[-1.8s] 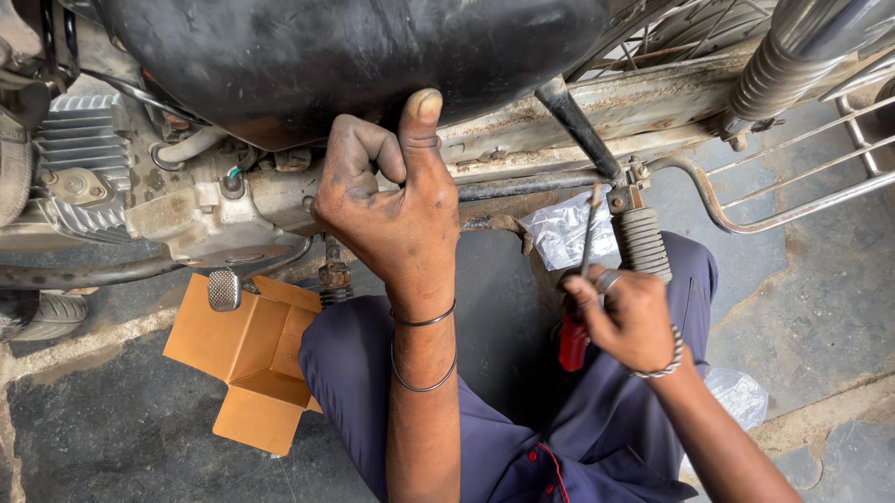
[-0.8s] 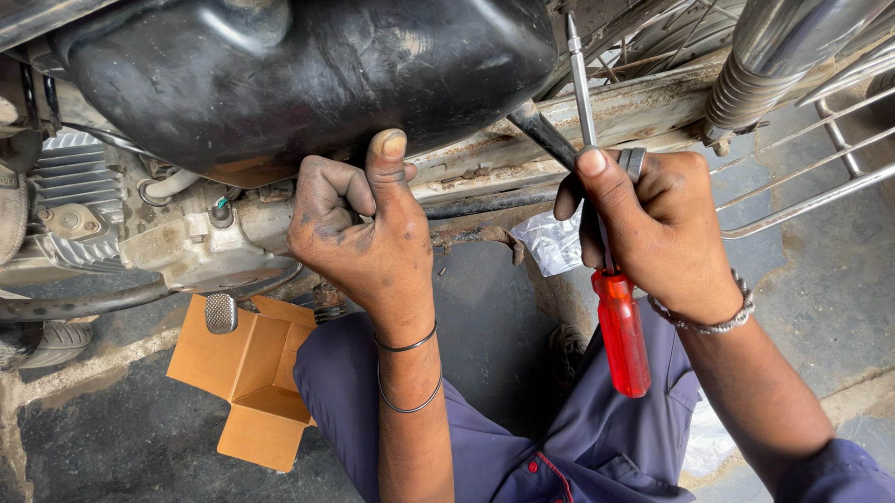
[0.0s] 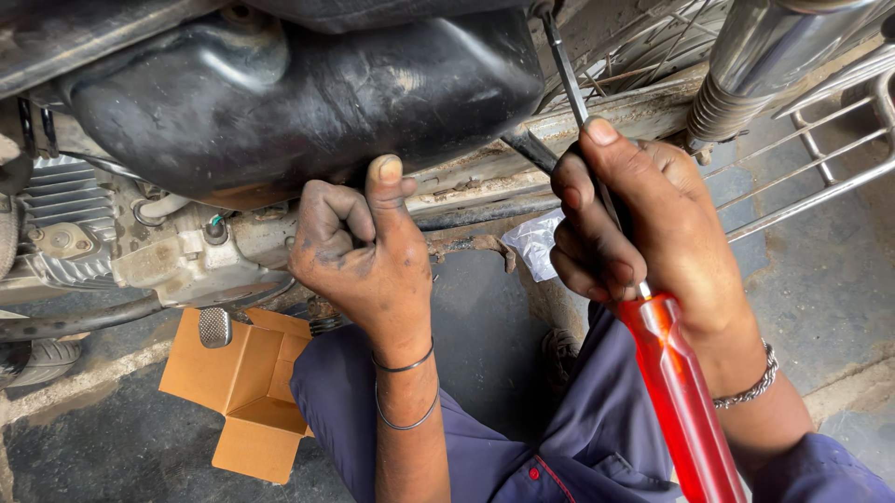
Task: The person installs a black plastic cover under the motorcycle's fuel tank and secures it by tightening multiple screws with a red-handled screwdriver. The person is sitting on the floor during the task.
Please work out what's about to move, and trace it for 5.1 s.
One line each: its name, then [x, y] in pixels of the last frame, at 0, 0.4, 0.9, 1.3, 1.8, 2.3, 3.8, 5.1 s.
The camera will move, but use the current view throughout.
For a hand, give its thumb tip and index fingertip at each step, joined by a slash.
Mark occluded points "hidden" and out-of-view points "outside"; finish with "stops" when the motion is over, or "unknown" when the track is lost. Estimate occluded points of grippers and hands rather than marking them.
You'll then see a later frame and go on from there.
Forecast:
red-handled screwdriver: [643, 296] [655, 291] [630, 286] [639, 286] [626, 285] [630, 286] [660, 281] [665, 279]
left hand: [388, 158]/[376, 233] [472, 152]/[437, 226] [485, 143]/[457, 218] [557, 263]/[548, 227] [609, 343]/[594, 263] [612, 321]/[576, 257] [706, 314]/[696, 314] [708, 322]/[667, 298]
right hand: [608, 118]/[584, 202] [604, 122]/[599, 204] [600, 117]/[591, 197] [604, 96]/[583, 176] [587, 73]/[562, 155] [591, 60]/[555, 140] [672, 428]/[736, 375] [696, 441]/[807, 418]

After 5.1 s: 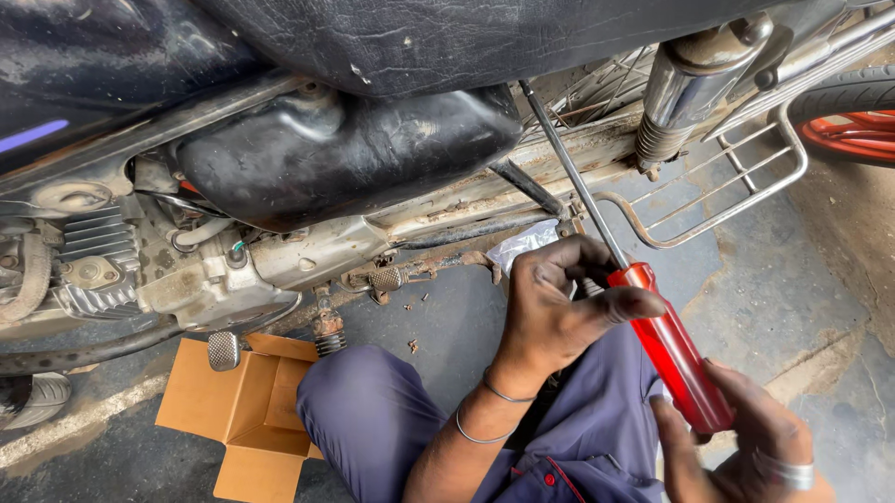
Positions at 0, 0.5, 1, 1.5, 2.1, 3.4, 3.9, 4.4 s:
red-handled screwdriver: [625, 270] [628, 266] [626, 269] [627, 266] [615, 359] [566, 370] [476, 358] [459, 347]
small rusty screw: [413, 344] [413, 344] [413, 344] [413, 344] [413, 344] hidden [327, 309] [288, 315]
left hand: [659, 299]/[629, 286] [647, 292]/[634, 280] [619, 301]/[639, 286] [599, 287]/[637, 262] [588, 366]/[595, 348] [431, 313]/[428, 310] [322, 319]/[339, 298] [284, 322]/[304, 304]
right hand: [659, 393]/[736, 365] [680, 405]/[732, 375] [658, 416]/[718, 380] [724, 409]/[681, 401] [618, 407]/[633, 353] [568, 389]/[587, 385] [499, 379]/[487, 349] [478, 371]/[463, 328]

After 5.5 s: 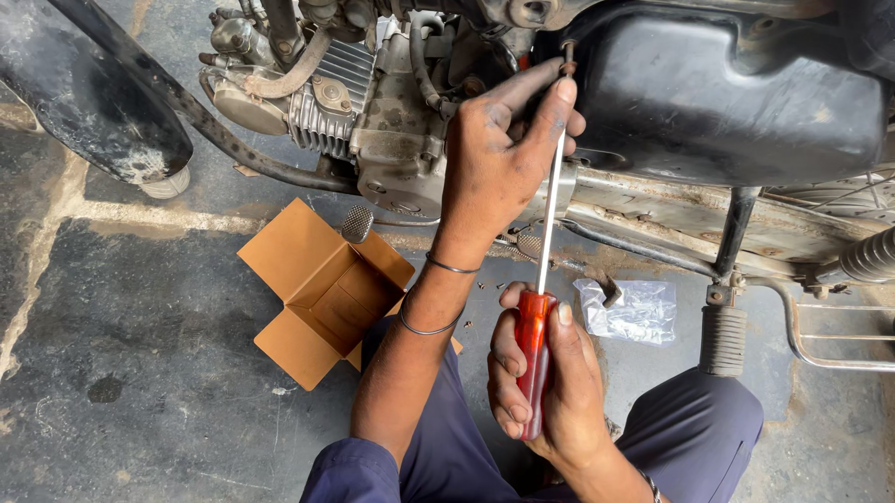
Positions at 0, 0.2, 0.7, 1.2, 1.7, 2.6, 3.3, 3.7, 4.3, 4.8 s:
red-handled screwdriver: [541, 279] [531, 274] [552, 270] [556, 271] [542, 267] [537, 267] [548, 263] [534, 261] [542, 264] [526, 263]
left hand: [569, 87]/[569, 61] [555, 83]/[568, 94] [563, 144]/[573, 154] [561, 131]/[577, 140] [557, 121]/[583, 144] [478, 351]/[564, 358] [530, 373]/[589, 336] [559, 388]/[568, 366] [500, 395]/[519, 301] [464, 398]/[488, 307]
right hand: [568, 302]/[502, 296] [566, 294]/[498, 288] [598, 282]/[522, 281] [584, 263]/[528, 278] [566, 277]/[513, 285] [576, 94]/[539, 92] [580, 82]/[554, 68] [577, 81]/[556, 62] [577, 93]/[546, 55] [575, 104]/[542, 64]

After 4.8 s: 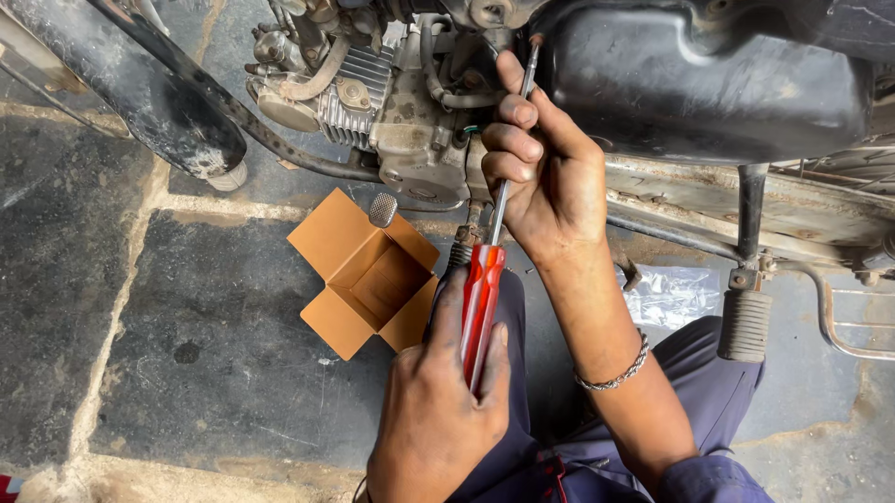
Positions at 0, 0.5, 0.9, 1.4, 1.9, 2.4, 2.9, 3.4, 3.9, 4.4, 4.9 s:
left hand: [419, 349]/[458, 279] [455, 331]/[522, 295] [440, 347]/[493, 291] [470, 303]/[487, 243] [460, 287]/[540, 229] [474, 294]/[525, 235] [473, 314]/[487, 243] [445, 297]/[463, 239] [447, 310]/[513, 251] [455, 306]/[526, 246] [465, 338]/[465, 241]
right hand: [546, 93]/[514, 58] [543, 89]/[514, 57] [522, 178]/[493, 173] [518, 167]/[495, 158] [521, 144]/[500, 147] [528, 131]/[505, 133] [532, 123]/[507, 123] [531, 107]/[510, 107] [536, 97]/[501, 100] [531, 117]/[509, 113] [535, 109]/[509, 106]

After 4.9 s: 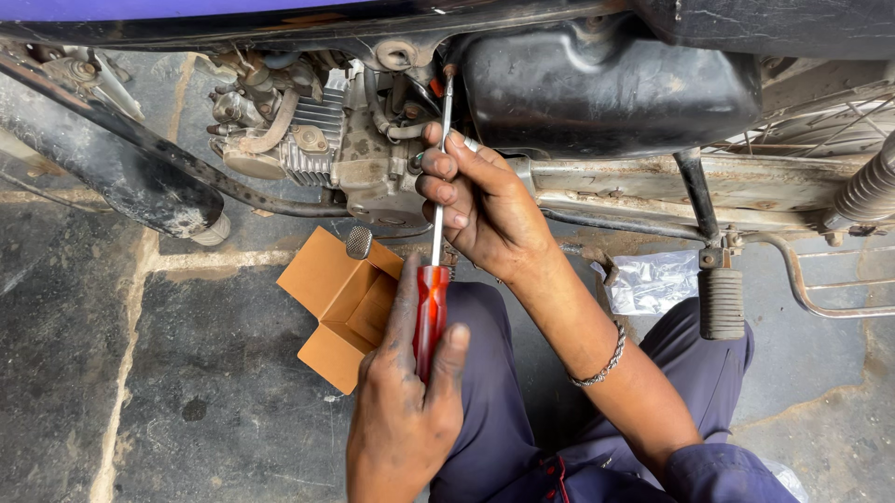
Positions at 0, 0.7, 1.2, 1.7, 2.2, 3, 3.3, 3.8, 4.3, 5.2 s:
left hand: [410, 359]/[410, 266] [390, 338]/[420, 256] [422, 325]/[445, 260] [410, 323]/[467, 251] [401, 323]/[463, 244] [401, 299]/[464, 242] [366, 312]/[405, 246] [412, 307]/[435, 240] [415, 304]/[461, 235] [381, 301]/[416, 258]
right hand: [458, 135]/[435, 135] [461, 127]/[431, 128] [458, 125]/[427, 124] [461, 123]/[427, 119] [458, 127]/[422, 114] [458, 129]/[419, 108] [454, 139]/[416, 118] [456, 137]/[421, 114] [459, 132]/[424, 108] [458, 124]/[423, 102]

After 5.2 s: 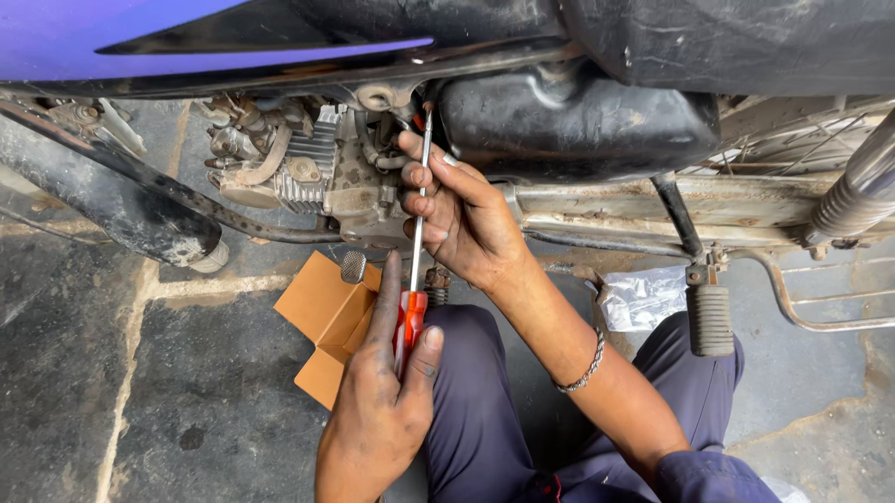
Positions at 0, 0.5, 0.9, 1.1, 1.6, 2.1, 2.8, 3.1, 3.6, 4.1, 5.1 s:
red-handled screwdriver: [414, 282] [424, 281] [446, 281] [476, 281] [762, 329] [786, 296] [764, 298] [753, 294] [765, 298] [741, 294] [771, 294]
left hand: [366, 330]/[400, 286] [386, 322]/[431, 288] [441, 277]/[457, 265] [465, 254]/[489, 250] [754, 180]/[775, 175] [746, 165]/[777, 167] [746, 307]/[778, 304] [754, 309]/[772, 303] [766, 312]/[786, 307] [739, 305]/[788, 288] [801, 316]/[808, 278]
right hand: [438, 158]/[405, 138] [443, 151]/[409, 136] [473, 267]/[464, 236] [494, 422]/[533, 320] [741, 407]/[807, 370] [777, 376]/[807, 324] [772, 379]/[767, 356] [786, 373]/[722, 360] [749, 391]/[766, 354] [706, 386]/[760, 343] [750, 384]/[815, 350]

